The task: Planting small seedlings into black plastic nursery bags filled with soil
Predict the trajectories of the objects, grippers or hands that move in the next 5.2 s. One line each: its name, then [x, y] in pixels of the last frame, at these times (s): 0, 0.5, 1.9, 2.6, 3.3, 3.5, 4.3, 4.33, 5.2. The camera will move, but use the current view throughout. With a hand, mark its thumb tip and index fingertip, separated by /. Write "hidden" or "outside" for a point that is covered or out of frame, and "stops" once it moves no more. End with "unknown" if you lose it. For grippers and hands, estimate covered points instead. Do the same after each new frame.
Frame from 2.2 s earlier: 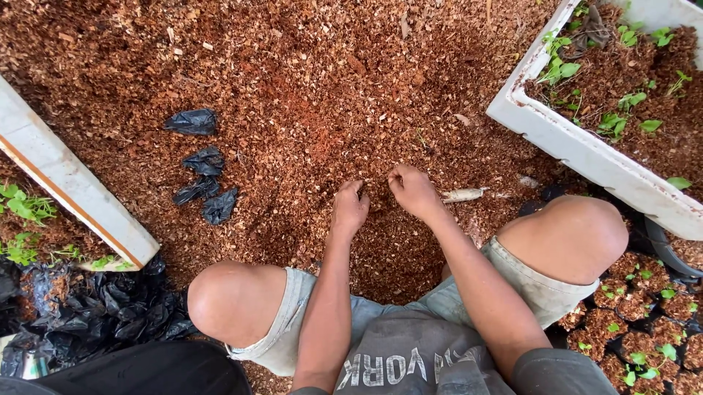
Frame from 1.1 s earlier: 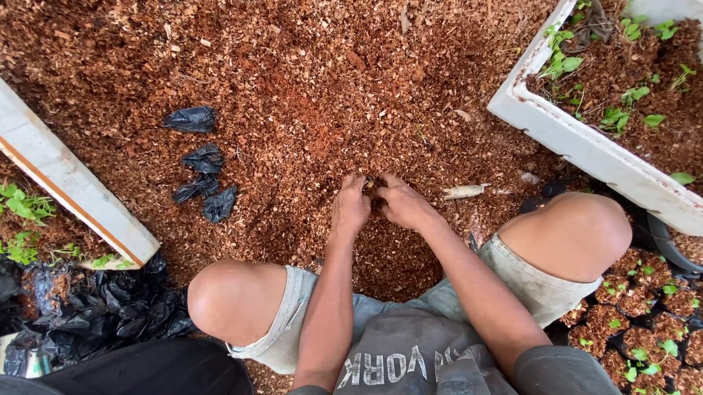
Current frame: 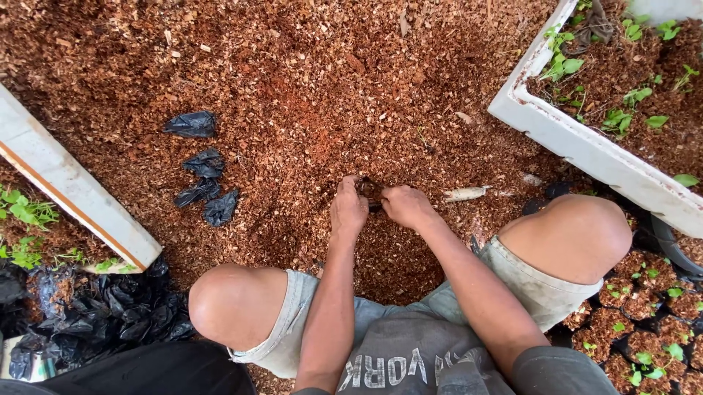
small green seedling: [424, 140] [424, 140] [424, 140] [424, 140] [424, 140] [424, 140] [424, 140] [424, 140] [403, 140]
left hand: [360, 204]/[359, 185] [358, 195]/[360, 194] [359, 192]/[362, 189] [357, 196]/[363, 189] [357, 193]/[362, 193] [358, 197]/[357, 189] [358, 198]/[353, 193] [358, 198]/[354, 192] [364, 212]/[361, 204]
right hand: [387, 209]/[384, 206] [380, 217]/[366, 196] [372, 224]/[367, 213] [382, 223]/[373, 222] [376, 224]/[365, 213] [377, 220]/[368, 214] [425, 146]/[438, 129] [423, 148]/[435, 129] [399, 163]/[400, 154]

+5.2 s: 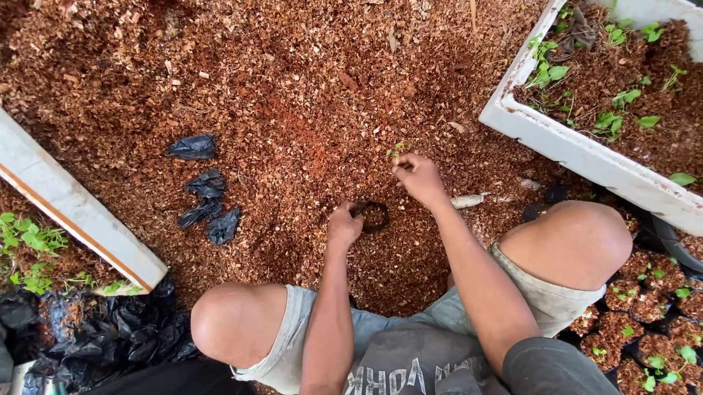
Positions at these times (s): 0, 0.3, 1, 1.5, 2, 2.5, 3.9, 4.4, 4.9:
small green seedling: [395, 151] [363, 186] [356, 212] [356, 213] [356, 213] [355, 216] [364, 214] [369, 215] hidden
left hand: [363, 224]/[360, 216] [360, 218]/[352, 199] [362, 218]/[362, 212] [360, 222]/[365, 211] [358, 223]/[365, 211] [357, 227]/[365, 214] [360, 224]/[370, 215] stops
right hand: [394, 174]/[394, 166] [370, 206]/[368, 195] [370, 228]/[364, 221] [393, 229]/[395, 215] [405, 231]/[399, 217] [398, 241]/[393, 223] [387, 224]/[382, 204] [392, 232]/[387, 221] [356, 203]/[350, 194]

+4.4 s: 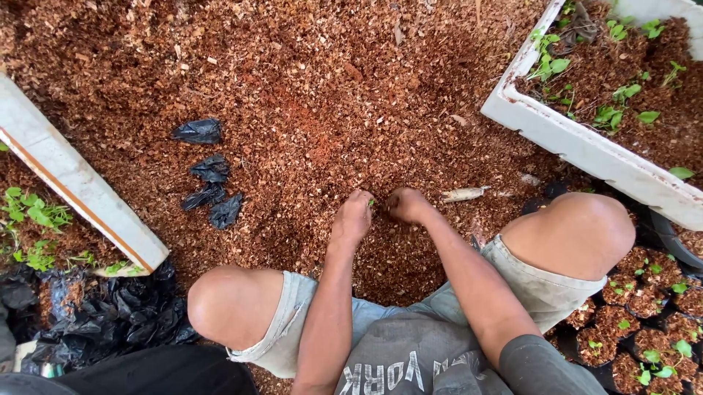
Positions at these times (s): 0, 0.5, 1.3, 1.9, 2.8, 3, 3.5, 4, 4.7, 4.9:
black plastic nursery bag: [378, 206] [363, 194] [374, 192] [375, 206] [369, 207] stops
left hand: [364, 208]/[372, 203] [366, 211]/[374, 206] [363, 208]/[375, 200] [359, 208]/[369, 197] [360, 205]/[367, 197] [359, 204]/[366, 197] [338, 200]/[339, 186] [354, 210]/[359, 201] [355, 210]/[354, 213] [350, 205]/[351, 212]
right hand: [393, 219]/[389, 209] [359, 188]/[353, 180] [378, 171]/[376, 169] [402, 231]/[397, 225] [379, 222]/[373, 217] [378, 207]/[370, 198] [387, 203]/[379, 197] [373, 211]/[370, 204] [379, 214]/[383, 218] [379, 209]/[384, 216]

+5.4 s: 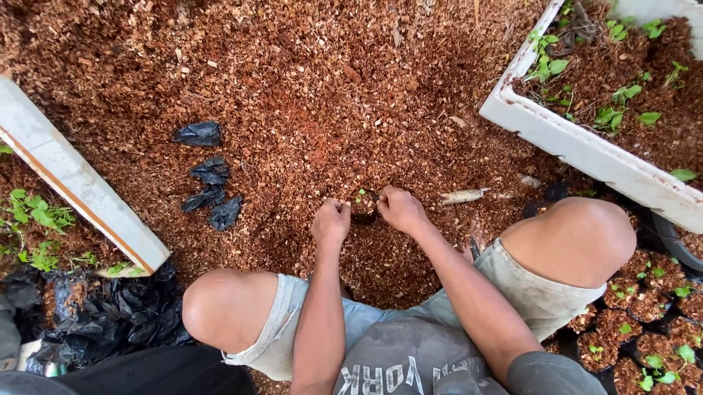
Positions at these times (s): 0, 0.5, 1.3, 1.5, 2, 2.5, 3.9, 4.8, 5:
left hand: [347, 208]/[344, 215] [348, 206]/[350, 210] [356, 217]/[356, 214] [353, 215]/[353, 205] [357, 209]/[359, 198] [350, 216]/[353, 212] [351, 219]/[356, 209] [354, 221]/[357, 206] [356, 222]/[356, 209]
right hand: [380, 213]/[383, 213] [369, 217]/[370, 211] [369, 215]/[368, 212] [369, 209]/[365, 205] [371, 212]/[364, 201] [373, 216]/[373, 214] [370, 218]/[365, 212] [368, 221]/[367, 213] [367, 223]/[365, 207]

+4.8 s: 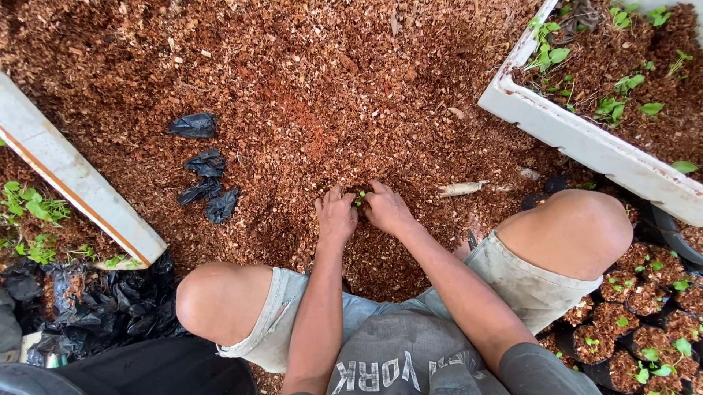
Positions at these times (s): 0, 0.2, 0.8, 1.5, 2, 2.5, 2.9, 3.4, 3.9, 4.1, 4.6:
left hand: [351, 213]/[355, 198] [353, 215]/[354, 201] [362, 207]/[363, 189] [348, 211]/[358, 202] [349, 210]/[357, 201] [351, 209]/[357, 204] [337, 199]/[337, 188] [331, 193]/[336, 196] [335, 194]/[341, 192] [339, 198]/[338, 184] [361, 199]/[359, 184]
right hand: [365, 214]/[365, 205] [365, 215]/[362, 199] [379, 229]/[388, 201] [384, 205]/[384, 194] [369, 198]/[363, 193] [372, 209]/[361, 198] [373, 192]/[373, 180] [379, 185]/[384, 188] [382, 193]/[383, 192] [378, 225]/[381, 198] [390, 233]/[387, 217]

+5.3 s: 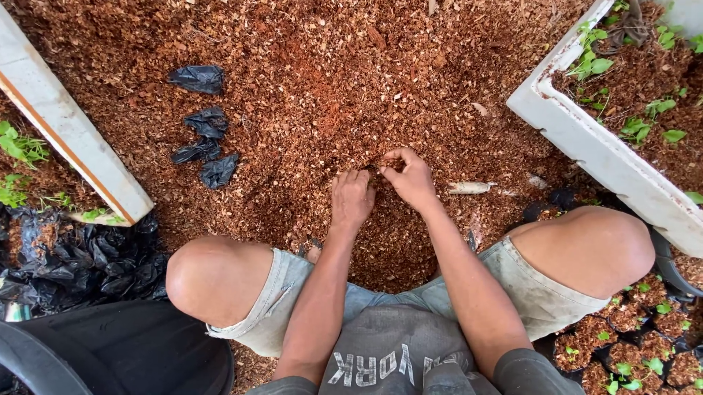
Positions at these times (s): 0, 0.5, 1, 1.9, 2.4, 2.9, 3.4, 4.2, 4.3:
left hand: [369, 190]/[368, 183] [365, 193]/[368, 191] [364, 196]/[369, 190] [354, 191]/[360, 176] [356, 191]/[364, 174] [347, 201]/[363, 192] [342, 194]/[357, 180] [347, 198]/[355, 186] [344, 196]/[350, 182]
right hand: [382, 171]/[387, 159] [380, 182]/[367, 173] [377, 185]/[365, 165] [376, 184]/[369, 174] [395, 191]/[394, 168] [394, 193]/[390, 181] [376, 184]/[367, 176] [386, 185]/[385, 170] [391, 194]/[390, 180]

